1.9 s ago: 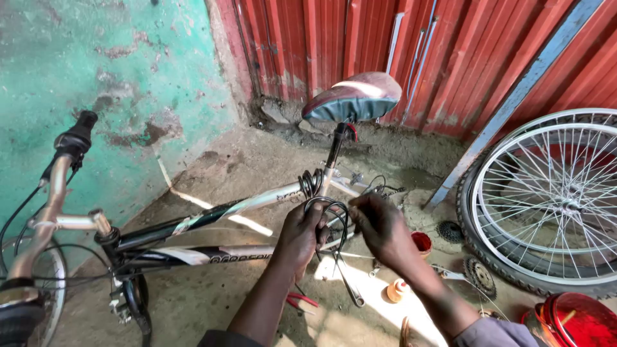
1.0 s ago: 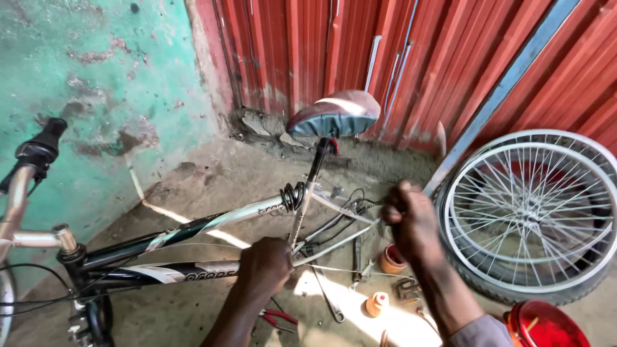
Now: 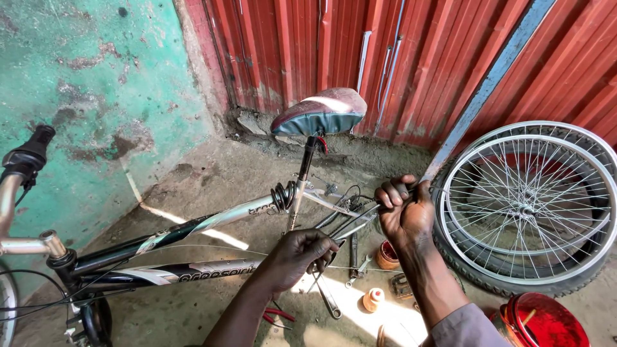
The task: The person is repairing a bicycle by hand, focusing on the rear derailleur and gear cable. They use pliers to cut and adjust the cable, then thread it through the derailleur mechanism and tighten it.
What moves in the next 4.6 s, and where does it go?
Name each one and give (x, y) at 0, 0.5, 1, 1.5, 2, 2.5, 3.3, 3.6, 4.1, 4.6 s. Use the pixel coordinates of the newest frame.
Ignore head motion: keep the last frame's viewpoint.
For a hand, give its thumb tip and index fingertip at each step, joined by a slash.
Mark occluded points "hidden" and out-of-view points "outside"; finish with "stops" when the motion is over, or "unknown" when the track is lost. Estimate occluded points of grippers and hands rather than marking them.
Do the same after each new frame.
black cable housing: (355, 223) (334, 209) (315, 235) (319, 228) (318, 211) (328, 205) (338, 196) (336, 193) (327, 191) (324, 194)
left hand: (325, 238)/(335, 250) (301, 229)/(307, 242) (276, 242)/(283, 247) (274, 254)/(276, 253) (274, 220)/(278, 220) (275, 222)/(280, 217) (279, 220)/(279, 213) stops
right hand: (428, 177)/(409, 177) (343, 236)/(336, 239) (399, 242)/(392, 264) (350, 209)/(345, 208) (352, 196)/(351, 192) (368, 189)/(364, 187) (385, 191)/(380, 187) (381, 186)/(377, 183) (361, 185)/(362, 184) (362, 187)/(358, 186)

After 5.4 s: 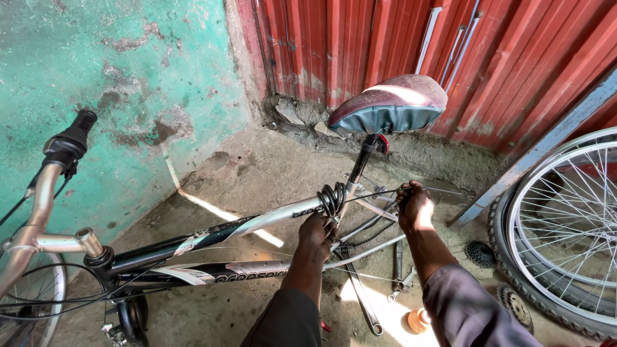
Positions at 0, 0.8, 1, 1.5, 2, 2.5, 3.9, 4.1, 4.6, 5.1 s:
black cable housing: (378, 194) (381, 191) (386, 190) (388, 184) (391, 188) (387, 188) (383, 188) (380, 191) (386, 193) (385, 195)
left hand: (321, 220)/(321, 214) (323, 224)/(326, 217) (326, 234)/(333, 237) (362, 252)/(362, 257) (395, 225)/(396, 221) (407, 225)/(407, 220) (392, 221)/(395, 213) (389, 222)/(390, 215) (393, 222)/(390, 218) (394, 224)/(392, 217)
right hand: (416, 185)/(413, 183) (404, 180)/(400, 182) (418, 181)/(410, 183) (421, 178)/(415, 179) (414, 182)/(413, 183) (410, 180)/(410, 182) (387, 199)/(387, 191) stops

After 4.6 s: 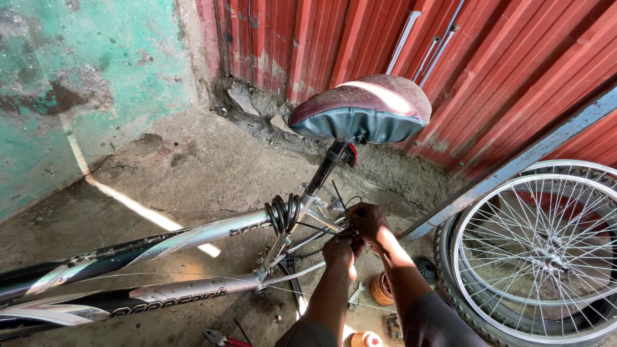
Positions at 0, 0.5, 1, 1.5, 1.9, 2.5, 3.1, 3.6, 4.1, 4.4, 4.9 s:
black cable housing: (344, 208) (343, 210) (343, 211) (348, 202) (340, 209) (365, 208) (434, 225) outside (293, 336) (279, 296) (262, 320)
red-handled pliers: (225, 339) (225, 339) (225, 339) (225, 339) (225, 339) (225, 339) (225, 339) (225, 339) (225, 339) (234, 343) outside
left hand: (347, 240)/(345, 235) (348, 242)/(347, 234) (347, 240)/(347, 235) (351, 238)/(353, 233) (345, 238)/(346, 234) (331, 222)/(348, 221) (428, 224)/(429, 215) (339, 324)/(335, 321) (295, 309)/(298, 303) (281, 301)/(276, 301) (279, 313)/(275, 313)
right hand: (350, 217)/(347, 214) (346, 217)/(343, 210) (348, 220)/(345, 213) (348, 213)/(346, 201) (342, 217)/(341, 209) (393, 199)/(396, 205) (445, 220)/(452, 216) outside/(354, 342) outside (263, 333)/(267, 326) (277, 333)/(275, 325)

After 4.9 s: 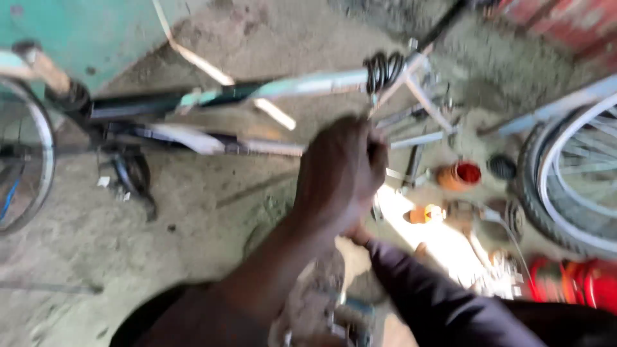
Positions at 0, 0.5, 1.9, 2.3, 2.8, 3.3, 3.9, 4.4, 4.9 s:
black cable housing: (362, 154) (314, 126) (395, 87) (392, 97) (390, 110) (392, 109) (397, 115) (385, 116) (384, 137)
red-handled pliers: (355, 193) (412, 182) (408, 156) (410, 140) (411, 138) (410, 139) (417, 137) (396, 138) (402, 143)
left hand: (380, 148)/(375, 149) (325, 104)/(324, 115) (381, 107)/(380, 102) (385, 115)/(386, 109) (390, 122)/(391, 116) (393, 120)/(393, 116) (406, 121)/(400, 123) (414, 113)/(378, 133) (422, 127)/(378, 120)
right hand: (343, 197)/(341, 192) (397, 193)/(396, 209) (400, 178)/(388, 168) (394, 168)/(389, 178) (399, 168)/(392, 168) (398, 164)/(392, 166) (396, 162)/(390, 172) (390, 165)/(387, 159) (389, 161)/(389, 180)

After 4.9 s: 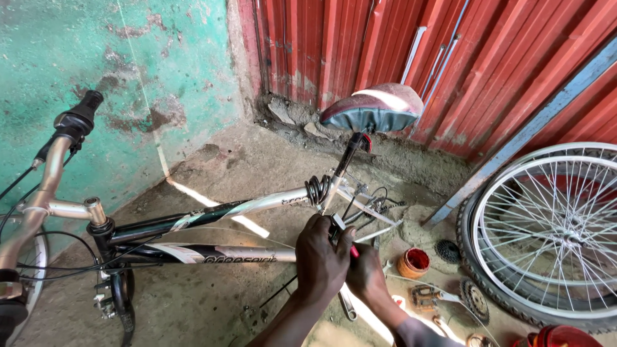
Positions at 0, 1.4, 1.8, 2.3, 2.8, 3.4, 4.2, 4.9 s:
black cable housing: (328, 236) (329, 211) (328, 212) (322, 228) (332, 231) outside (337, 303) (329, 213)
red-handled pliers: (347, 241) (339, 226) (336, 227) (335, 240) (340, 228) (350, 239) (398, 214) (383, 206)
left hand: (351, 228)/(326, 226) (327, 220)/(326, 217) (339, 218)/(316, 210) (339, 228)/(319, 230) (349, 233)/(335, 229) (314, 295)/(309, 301) (334, 327)/(329, 326) (302, 206)/(304, 209)
right hand: (341, 256)/(344, 270) (341, 244)/(337, 236) (339, 244)/(336, 245) (334, 258)/(336, 269) (332, 264)/(333, 276) (341, 260)/(344, 276) (389, 235)/(382, 239) (353, 221)/(345, 206)

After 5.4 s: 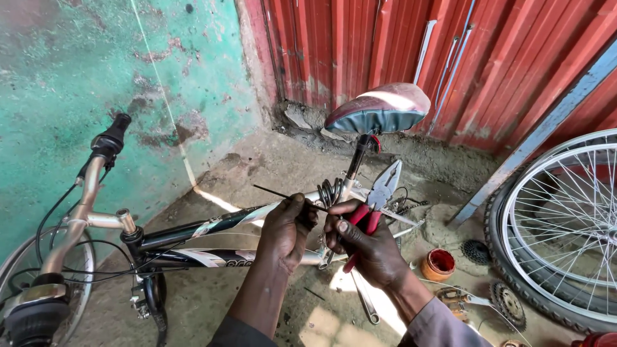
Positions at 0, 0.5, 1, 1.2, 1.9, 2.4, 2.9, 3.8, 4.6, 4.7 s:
black cable housing: (294, 199) (291, 199) (301, 206) (293, 217) (282, 204) (305, 200) (305, 199) (300, 204) (269, 215) (270, 216)
red-handled pliers: (373, 205) (381, 206) (389, 203) (388, 201) (359, 207) (357, 207) (352, 202) (344, 210) stops
left hand: (299, 198)/(304, 200) (293, 197)/(296, 197) (337, 207)/(334, 201) (341, 212)/(343, 207) (337, 206)/(338, 192) (327, 198)/(328, 192) (329, 201)/(324, 191) (328, 197)/(321, 198) stops
right hand: (339, 224)/(332, 211) (344, 220)/(343, 208) (354, 213)/(351, 206) (355, 213)/(349, 205) (357, 227)/(356, 225) (353, 227)/(346, 229) (350, 231)/(338, 208) (342, 237)/(336, 231) (341, 236)/(341, 239) (341, 236)/(338, 234)

